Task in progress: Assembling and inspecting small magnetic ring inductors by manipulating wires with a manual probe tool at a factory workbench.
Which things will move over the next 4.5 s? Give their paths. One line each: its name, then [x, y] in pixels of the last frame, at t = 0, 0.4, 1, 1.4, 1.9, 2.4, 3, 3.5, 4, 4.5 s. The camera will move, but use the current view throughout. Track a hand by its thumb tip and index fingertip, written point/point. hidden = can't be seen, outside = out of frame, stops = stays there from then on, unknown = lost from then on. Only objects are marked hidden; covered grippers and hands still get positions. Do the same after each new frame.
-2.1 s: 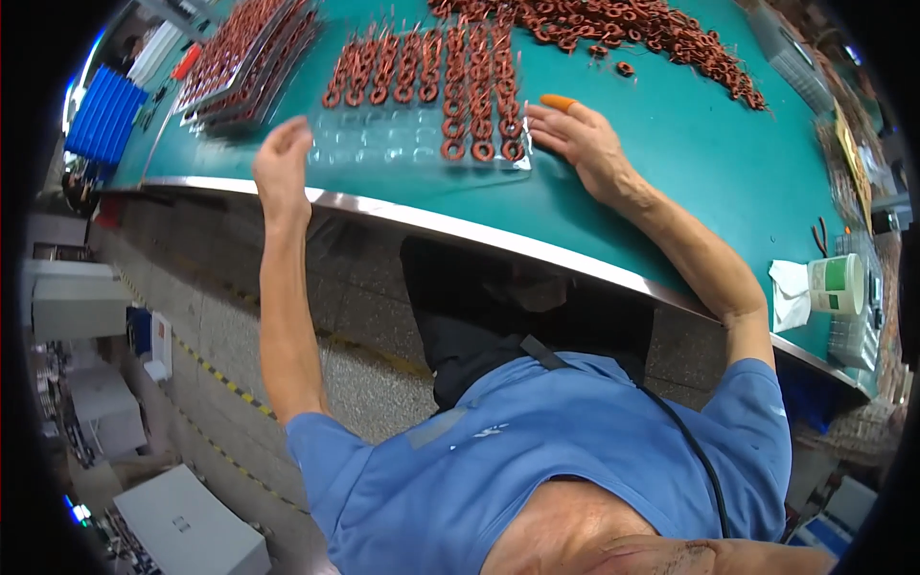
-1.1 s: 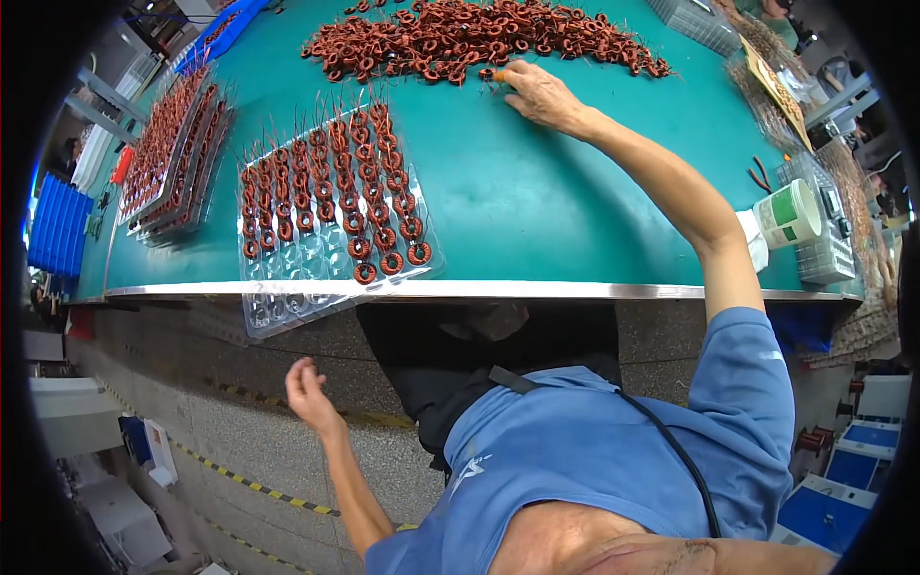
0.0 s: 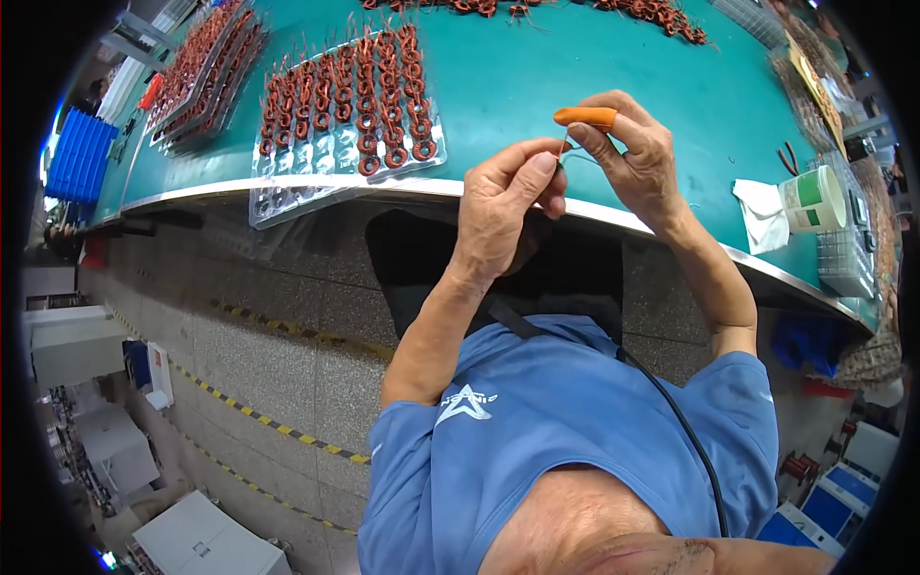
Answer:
copper-wound ring inductor: [548, 167] [508, 153] [483, 153] [483, 172] [488, 172] [478, 185] [495, 207] [500, 206] [498, 200] [505, 213]
left hand: [545, 152]/[565, 147] [512, 134]/[529, 134] [465, 138]/[489, 132] [504, 175]/[499, 147] [510, 175]/[505, 149] [494, 186]/[494, 165] [510, 202]/[518, 188] [507, 200]/[520, 200] [513, 190]/[516, 187] [515, 226]/[517, 196]
right hand: [570, 132]/[569, 119] [552, 141]/[563, 131] [540, 108]/[518, 115] [521, 119]/[510, 133] [534, 142]/[513, 153] [543, 138]/[528, 145] [546, 143]/[529, 153] [552, 159]/[535, 166] [545, 172]/[536, 182] [533, 180]/[531, 197]

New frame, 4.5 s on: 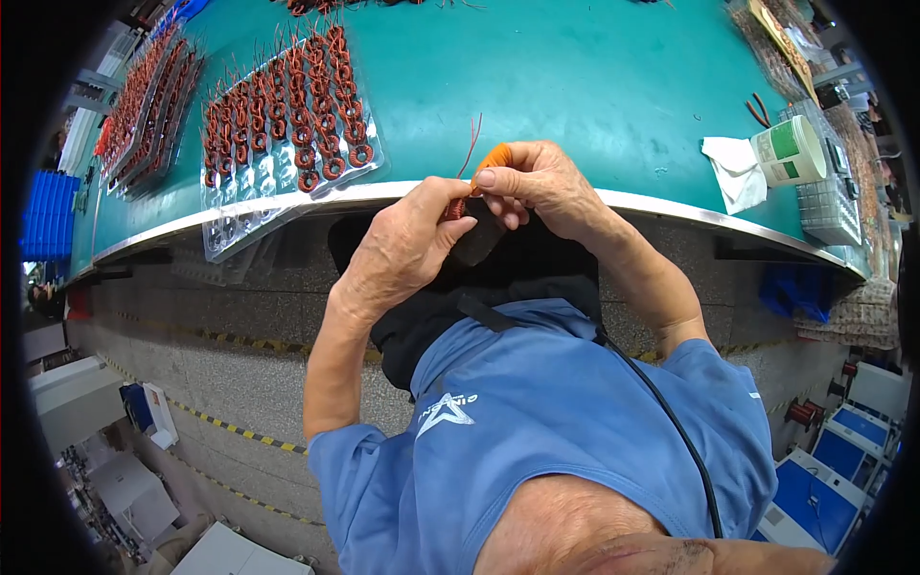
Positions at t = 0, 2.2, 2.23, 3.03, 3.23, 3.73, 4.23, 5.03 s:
copper-wound ring inductor: [454, 210] [416, 196] [405, 196] [276, 159] [288, 144] [272, 154] stops
left hand: [467, 222]/[465, 190] [422, 192]/[425, 169] [414, 195]/[419, 176] [270, 151]/[266, 147] [278, 138]/[275, 135] [69, 420]/[186, 186] [136, 70]/outside [251, 114]/outside
right hand: [480, 171]/[481, 187] [493, 134]/[475, 140] [499, 130]/[479, 136] [495, 173]/[487, 169] [494, 169]/[486, 166] [433, 17]/outside [451, 25]/[454, 10] [459, 8]/outside

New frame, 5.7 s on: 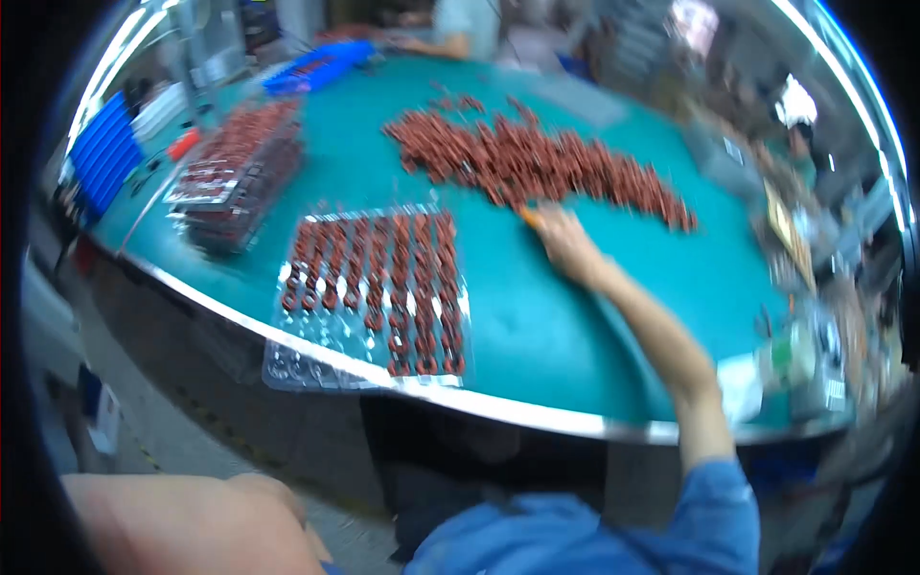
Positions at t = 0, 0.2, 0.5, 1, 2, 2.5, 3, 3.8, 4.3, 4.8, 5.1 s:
copper-wound ring inductor: [544, 210] [546, 210] [548, 210] [562, 266] [584, 360] [548, 417] [556, 429] [536, 425] [515, 406] [527, 415] [529, 422]
left hand: [226, 336]/[204, 221] [282, 304]/[285, 165] [307, 375]/[305, 215] [488, 377]/[494, 352] [397, 469]/[391, 452] [547, 419]/[544, 392] [560, 436]/[557, 402] [544, 424]/[542, 402] [527, 413]/[522, 382] [532, 413]/[528, 388] [538, 422]/[539, 397]
right hand: [545, 237]/[527, 215] [548, 236]/[543, 230] [536, 222]/[545, 212] [583, 229]/[568, 248] [619, 312]/[596, 335] [586, 354]/[559, 357] [581, 384]/[563, 383] [586, 376]/[565, 386] [571, 402]/[556, 382] [581, 425]/[570, 414] [590, 377]/[564, 393]

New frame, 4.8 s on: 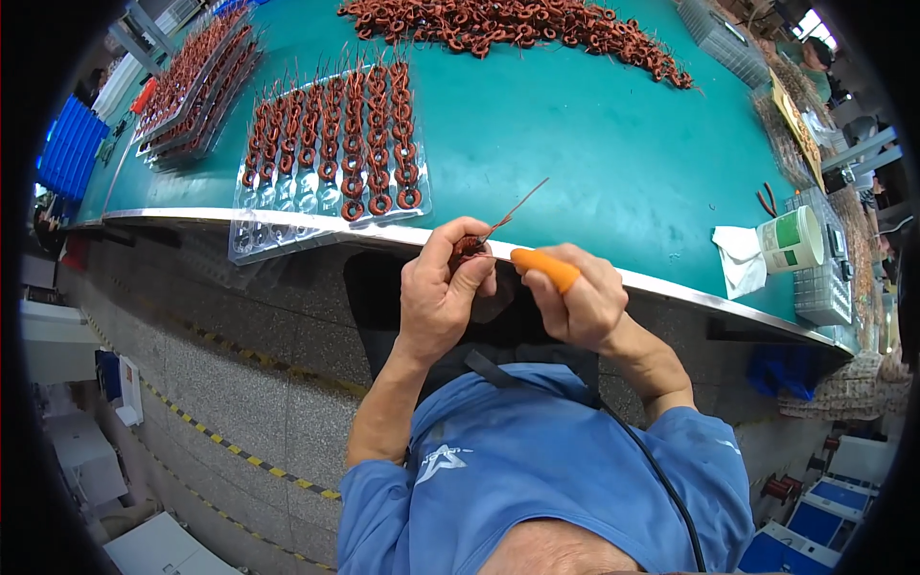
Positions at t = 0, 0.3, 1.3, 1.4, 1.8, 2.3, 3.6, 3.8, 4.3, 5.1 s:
copper-wound ring inductor: [467, 250] [474, 260] [466, 256] [461, 253] [493, 266] [502, 271] [478, 272] [466, 264] [450, 275] [326, 194]
left hand: [487, 256]/[482, 227] [492, 264]/[491, 235] [474, 252]/[484, 240] [472, 252]/[474, 235] [500, 277]/[495, 242] [519, 292]/[495, 257] [485, 268]/[484, 252] [479, 264]/[481, 247] [458, 271]/[464, 262] [317, 195]/[312, 191]
right hand: [539, 265]/[527, 253] [553, 211]/[527, 233] [544, 219]/[541, 193] [576, 218]/[568, 200] [525, 242]/[516, 246] [526, 259]/[529, 261] [510, 255]/[506, 245] [530, 250]/[527, 217] [511, 237]/[500, 227] [516, 239]/[507, 230]

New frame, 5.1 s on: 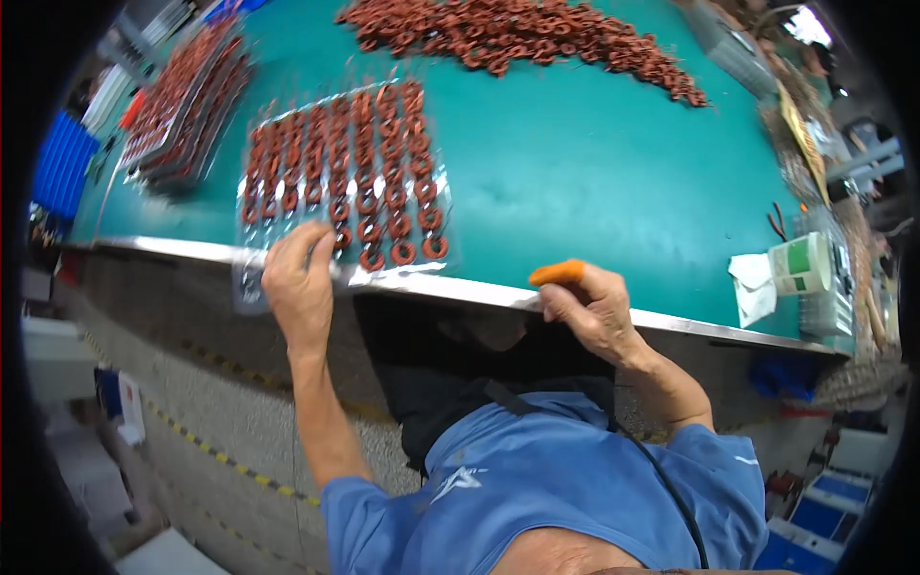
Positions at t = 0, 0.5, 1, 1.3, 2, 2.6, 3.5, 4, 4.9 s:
copper-wound ring inductor: hidden hidden [492, 65] [510, 60] [532, 286] [535, 270] [531, 271] [521, 271] [517, 279]
left hand: [329, 237]/[323, 232] [337, 238]/[328, 235] [344, 241]/[334, 232] [324, 249]/[311, 231] [550, 298]/[545, 263] [533, 256]/[559, 250] [546, 282]/[556, 246] [547, 289]/[545, 248] [530, 287]/[536, 262]
right hand: [547, 288]/[538, 277] [504, 74]/[500, 60] [480, 41]/[478, 30] [521, 39]/[518, 28] [555, 239]/[541, 230] [588, 286]/[592, 273] [599, 216]/[566, 218] [587, 249]/[554, 245] [588, 233]/[561, 229]

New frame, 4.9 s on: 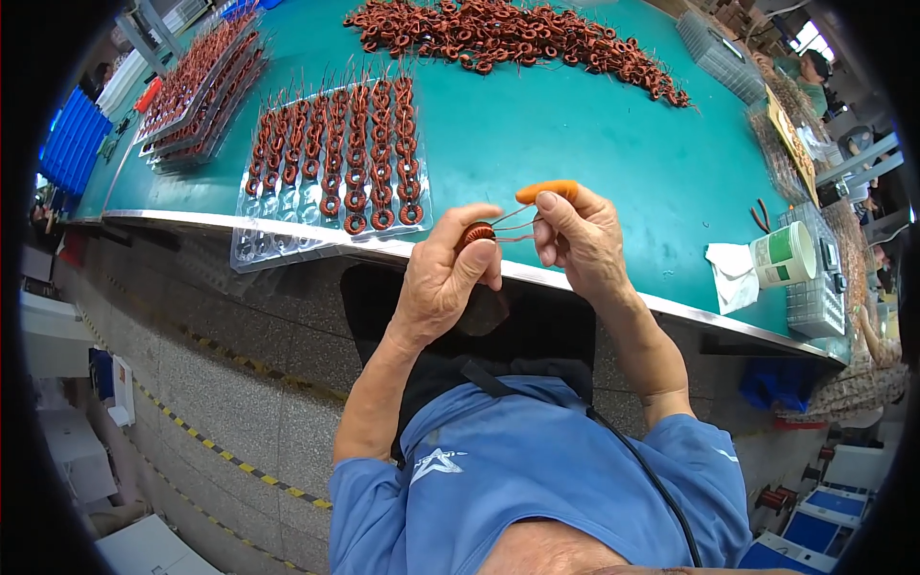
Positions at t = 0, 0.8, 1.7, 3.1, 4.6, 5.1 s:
copper-wound ring inductor: [477, 236] [480, 254] [502, 250] [467, 256] [334, 235] [334, 235]
left hand: [485, 236]/[496, 223] [497, 255]/[496, 245] [507, 266]/[511, 234] [482, 251]/[484, 243] [420, 302]/[424, 302] [427, 306]/[431, 309]
right hand: [544, 196]/[521, 195] [539, 208]/[519, 220] [523, 244]/[518, 247] [502, 245]/[502, 220] [552, 43]/[555, 31] outside

